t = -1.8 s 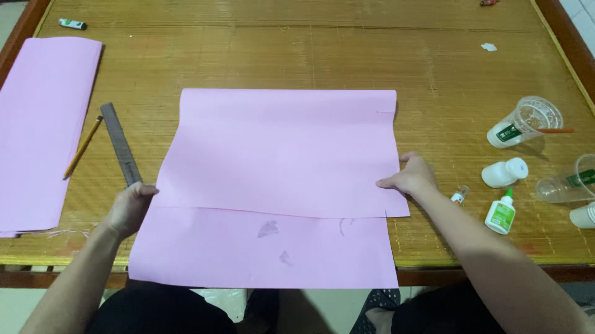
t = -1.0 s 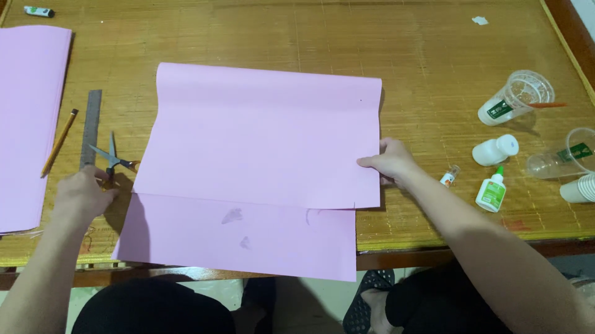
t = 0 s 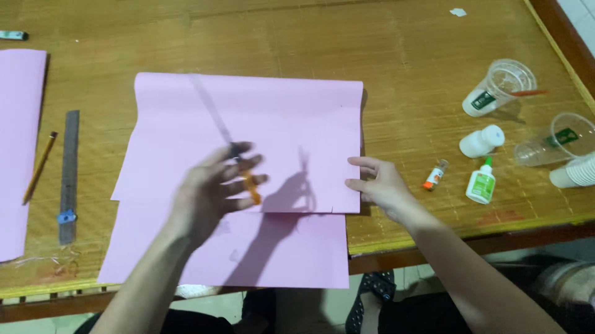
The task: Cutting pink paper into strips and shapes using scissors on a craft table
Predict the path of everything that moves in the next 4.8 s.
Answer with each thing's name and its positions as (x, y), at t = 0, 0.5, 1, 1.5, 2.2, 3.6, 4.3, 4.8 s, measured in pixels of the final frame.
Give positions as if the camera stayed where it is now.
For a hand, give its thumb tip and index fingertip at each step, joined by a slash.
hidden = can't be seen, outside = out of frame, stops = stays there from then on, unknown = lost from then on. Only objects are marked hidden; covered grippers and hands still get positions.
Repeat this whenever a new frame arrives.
orange-handled scissors: (236, 155) (293, 175) (306, 195) (337, 240) (338, 251) (331, 236) (334, 252) (333, 261)
left hand: (229, 171)/(244, 144) (306, 179)/(312, 171) (331, 220)/(323, 207) (348, 266)/(350, 259) (348, 276)/(352, 269) (342, 256)/(348, 248) (343, 273)/(349, 266) (339, 286)/(343, 289)
right hand: (347, 180)/(347, 161) (352, 159)/(356, 142) (347, 161)/(355, 143) (346, 178)/(346, 167) (347, 191)/(345, 179) (342, 211)/(344, 183) (346, 218)/(347, 200) (347, 227)/(355, 212)

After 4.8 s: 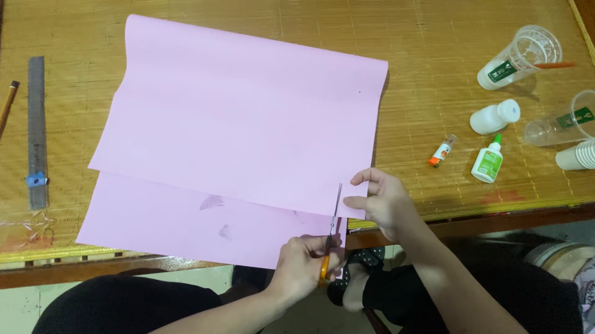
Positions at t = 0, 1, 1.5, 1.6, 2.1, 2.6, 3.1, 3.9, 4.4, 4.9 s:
orange-handled scissors: (330, 236) (331, 236) (331, 235) (330, 236) (331, 233) (331, 228) (327, 208) stops
left hand: (336, 261)/(340, 264) (336, 261)/(343, 262) (340, 257)/(346, 257) (340, 257)/(345, 257) (340, 253)/(343, 255) (341, 247)/(343, 248) (337, 225)/(342, 226) (342, 225)/(343, 219) stops
right hand: (345, 201)/(355, 185) (347, 202)/(349, 178) (348, 202)/(352, 169) (347, 203)/(353, 167) (346, 206)/(355, 163) (349, 188)/(356, 157) (344, 175)/(352, 141) (343, 179)/(356, 143) (353, 169)/(367, 141) (352, 168)/(366, 140)

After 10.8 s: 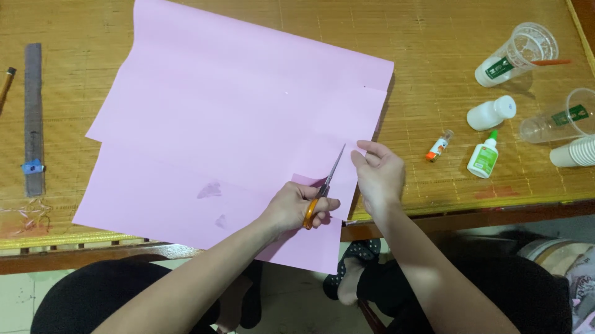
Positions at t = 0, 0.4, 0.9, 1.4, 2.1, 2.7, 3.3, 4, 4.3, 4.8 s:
orange-handled scissors: (324, 186) (323, 185) (323, 185) (323, 187) (328, 173) (327, 171) (330, 174) (331, 175) (334, 173) (331, 170)
left hand: (339, 205)/(334, 208) (338, 205)/(333, 206) (336, 206)/(331, 207) (336, 207)/(332, 208) (345, 191)/(334, 198) (346, 189)/(336, 196) (344, 193)/(336, 199) (346, 194)/(340, 199) (349, 192)/(341, 197) (344, 188)/(337, 191)
right hand: (352, 154)/(360, 142) (353, 155)/(360, 143) (353, 156)/(361, 144) (352, 156)/(361, 144) (353, 156)/(361, 144) (359, 148)/(366, 142) (360, 142)/(379, 140) stops

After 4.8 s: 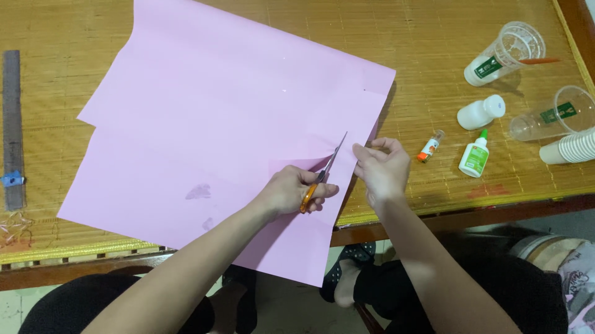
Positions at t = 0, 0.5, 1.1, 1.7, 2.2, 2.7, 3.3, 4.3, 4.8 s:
large folded-over pink paper sheet: (228, 135) (229, 133) (237, 128) stops
orange-handled scissors: (323, 173) (320, 173) (327, 163) (320, 170) (321, 177) (324, 174) (325, 170) (328, 164) (329, 162)
left hand: (336, 191)/(330, 195) (334, 191)/(326, 194) (343, 182)/(333, 185) (337, 193)/(326, 194) (335, 199)/(321, 203) (338, 196)/(325, 199) (339, 191)/(325, 193) (340, 185)/(328, 184) (339, 182)/(331, 179)
right hand: (352, 144)/(371, 140) (353, 144)/(373, 141) (358, 144)/(377, 141) (359, 139)/(370, 143) (358, 145)/(355, 153) stops

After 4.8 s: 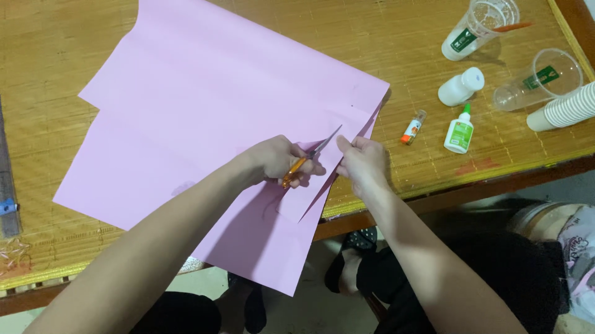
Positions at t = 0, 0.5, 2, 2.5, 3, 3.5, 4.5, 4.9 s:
large folded-over pink paper sheet: (219, 131) (219, 129) (215, 134) (212, 133) (204, 127) (195, 122) (179, 115) (178, 120)
orange-handled scissors: (311, 155) (310, 151) (308, 145) (302, 139) (286, 123) (269, 115) (251, 107) (259, 118)
left hand: (322, 174)/(315, 172) (319, 170)/(314, 171) (315, 165)/(313, 164) (308, 157)/(308, 159) (294, 139)/(290, 147) (283, 131)/(276, 139) (264, 122)/(263, 125) (272, 136)/(271, 137)
right hand: (341, 139)/(340, 146) (341, 137)/(339, 146) (336, 134)/(333, 145) (329, 125)/(327, 140) (311, 107)/(311, 120) (296, 99)/(297, 108) (277, 85)/(281, 102) (292, 102)/(293, 120)

